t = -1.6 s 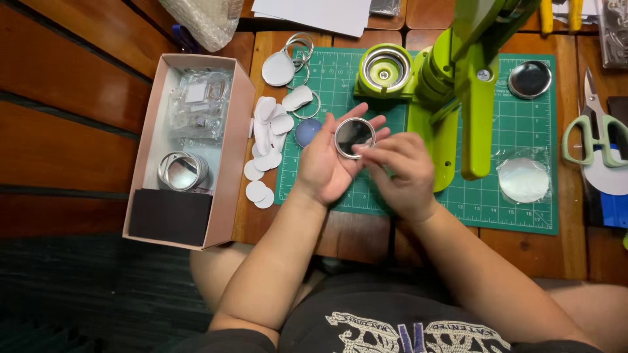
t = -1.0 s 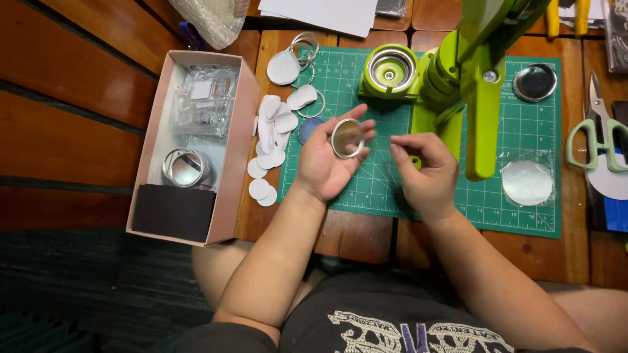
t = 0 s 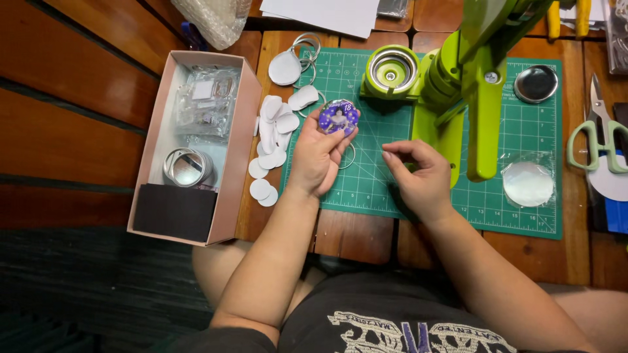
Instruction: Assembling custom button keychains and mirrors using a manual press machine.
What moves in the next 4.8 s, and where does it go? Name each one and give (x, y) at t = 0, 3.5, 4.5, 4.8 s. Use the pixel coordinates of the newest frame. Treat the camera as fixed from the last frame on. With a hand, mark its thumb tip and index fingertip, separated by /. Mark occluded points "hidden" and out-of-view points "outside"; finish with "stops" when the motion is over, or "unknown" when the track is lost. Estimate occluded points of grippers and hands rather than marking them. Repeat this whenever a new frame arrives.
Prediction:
purple printed button mirror: (339, 118) (287, 118) (177, 174) (183, 170)
left hand: (344, 130)/(331, 105) (258, 113)/(284, 95) (185, 173)/(183, 161) (194, 183)/(173, 161)

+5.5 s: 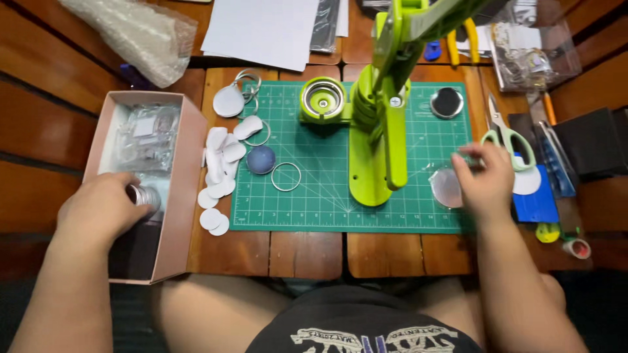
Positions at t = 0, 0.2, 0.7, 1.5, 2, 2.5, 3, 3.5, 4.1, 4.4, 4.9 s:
round metal button shell: (446, 102) (446, 102) (438, 102) (454, 99) (464, 91) (387, 176) (381, 175) (377, 177) (357, 179) (357, 182) (357, 186)
left hand: (148, 208)/(137, 185) (151, 199)/(129, 175) (192, 194)/(178, 166) (253, 196)/(249, 169) (274, 199)/(272, 176) (371, 180)/(371, 162) (375, 172)/(373, 169) (372, 177)/(372, 168) (359, 190)/(348, 163) (360, 190)/(353, 167) (361, 188)/(355, 168)
right hand: (457, 157)/(462, 150) (442, 124)/(459, 99) (431, 111)/(430, 92) (442, 112)/(449, 79) (447, 104)/(458, 75) (408, 166)/(407, 156) (368, 193)/(389, 161) (367, 198)/(376, 162) (352, 207)/(359, 165) (352, 208)/(357, 169) (356, 209)/(359, 170)

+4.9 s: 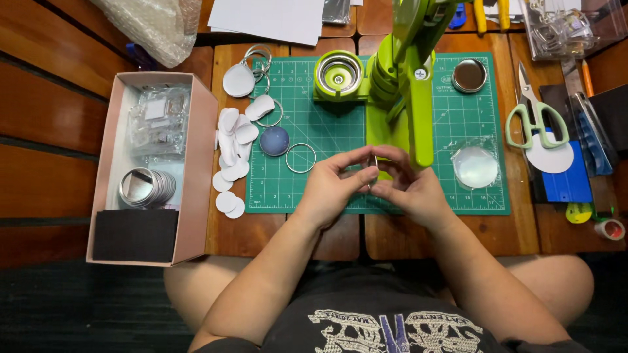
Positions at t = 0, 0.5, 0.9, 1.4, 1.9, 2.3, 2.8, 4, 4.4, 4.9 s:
round metal button shell: (374, 168) (376, 168) (375, 166) (474, 141) (503, 84) (469, 70) (450, 73) stops
green swivelling die holder of the press: (339, 76) (339, 76) (339, 76) (340, 77) (360, 76) (378, 78) stops
left hand: (379, 169)/(372, 148) (382, 183)/(373, 149) (377, 183)/(372, 150) (331, 99)/(315, 60) (359, 106)/(351, 50) (384, 106)/(379, 49) (386, 106)/(380, 49) (371, 122)/(367, 93) (366, 135)/(363, 112) (368, 135)/(367, 116)
right hand: (373, 191)/(376, 151) (377, 192)/(379, 150) (375, 192)/(379, 150) (459, 157)/(482, 123) (486, 109)/(515, 65) (458, 88)/(459, 56) (454, 84)/(450, 58) (529, 168)/(560, 148) (533, 163)/(550, 156) (555, 165)/(556, 160)

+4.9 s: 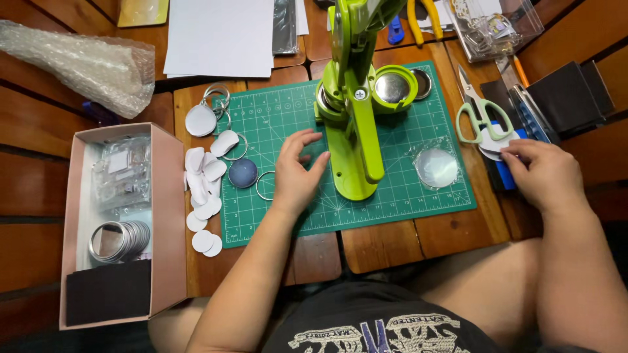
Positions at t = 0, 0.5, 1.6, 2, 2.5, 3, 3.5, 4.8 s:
purple printed paper circle with white back: (496, 141) (499, 143) (406, 153) (398, 152) (393, 83) stops
clear packet of round plastic films: (436, 166) (436, 166) (436, 166) (436, 166) (436, 166) (436, 166) (436, 166) (436, 144)
left hand: (326, 155)/(321, 137) (347, 169)/(348, 160) (401, 149)/(393, 147) (389, 148)/(378, 153) (328, 160)/(327, 168) (327, 166)/(326, 175) (345, 168)/(342, 174) (425, 147)/(424, 144)
right hand: (506, 154)/(507, 149) (522, 158)/(512, 148) (425, 143)/(433, 132) (408, 141)/(420, 125) (404, 78)/(415, 68) (390, 91)/(389, 77) (438, 93)/(441, 79) (466, 115)/(472, 113)

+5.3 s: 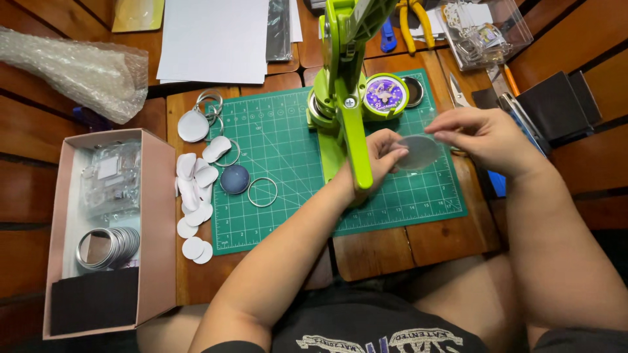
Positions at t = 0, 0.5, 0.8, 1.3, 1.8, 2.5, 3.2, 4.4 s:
clear packet of round plastic films: (417, 151) (416, 149) (417, 148) (428, 148) (429, 148) (430, 150) (427, 173) (417, 174)
clear round plastic film: hidden hidden hidden hidden hidden (436, 145) (476, 87) (384, 94)
left hand: (408, 152)/(407, 150) (406, 151)/(406, 152) (407, 150)/(407, 150) (413, 150)/(414, 147) (414, 150)/(414, 147) (418, 151)/(418, 148) (424, 169)/(421, 159) (372, 188)/(368, 177)
right hand: (438, 135)/(432, 129) (429, 144)/(423, 142) (428, 144)/(430, 141) (445, 132)/(441, 131) (444, 134)/(442, 129) (441, 142)/(441, 133) (485, 77)/(487, 74) (388, 96)/(392, 77)

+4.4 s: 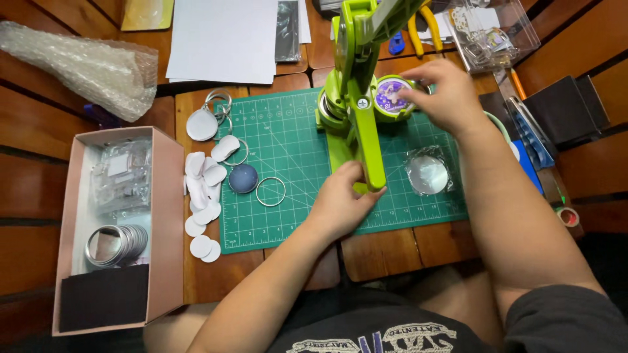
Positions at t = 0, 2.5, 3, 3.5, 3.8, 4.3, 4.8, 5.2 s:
green swivelling die holder of the press: (332, 109) (295, 110) (292, 107) (280, 114) stops
green press lever handle: (391, 18) hidden hidden hidden (347, 48) (327, 71) (326, 53) (315, 46)
left hand: (382, 188)/(378, 177) (344, 120)/(332, 64) (344, 121)/(333, 62) (340, 121)/(323, 76) (360, 148)/(359, 138) (352, 81)/(386, 100) (381, 71)/(411, 99) (380, 75)/(411, 100)

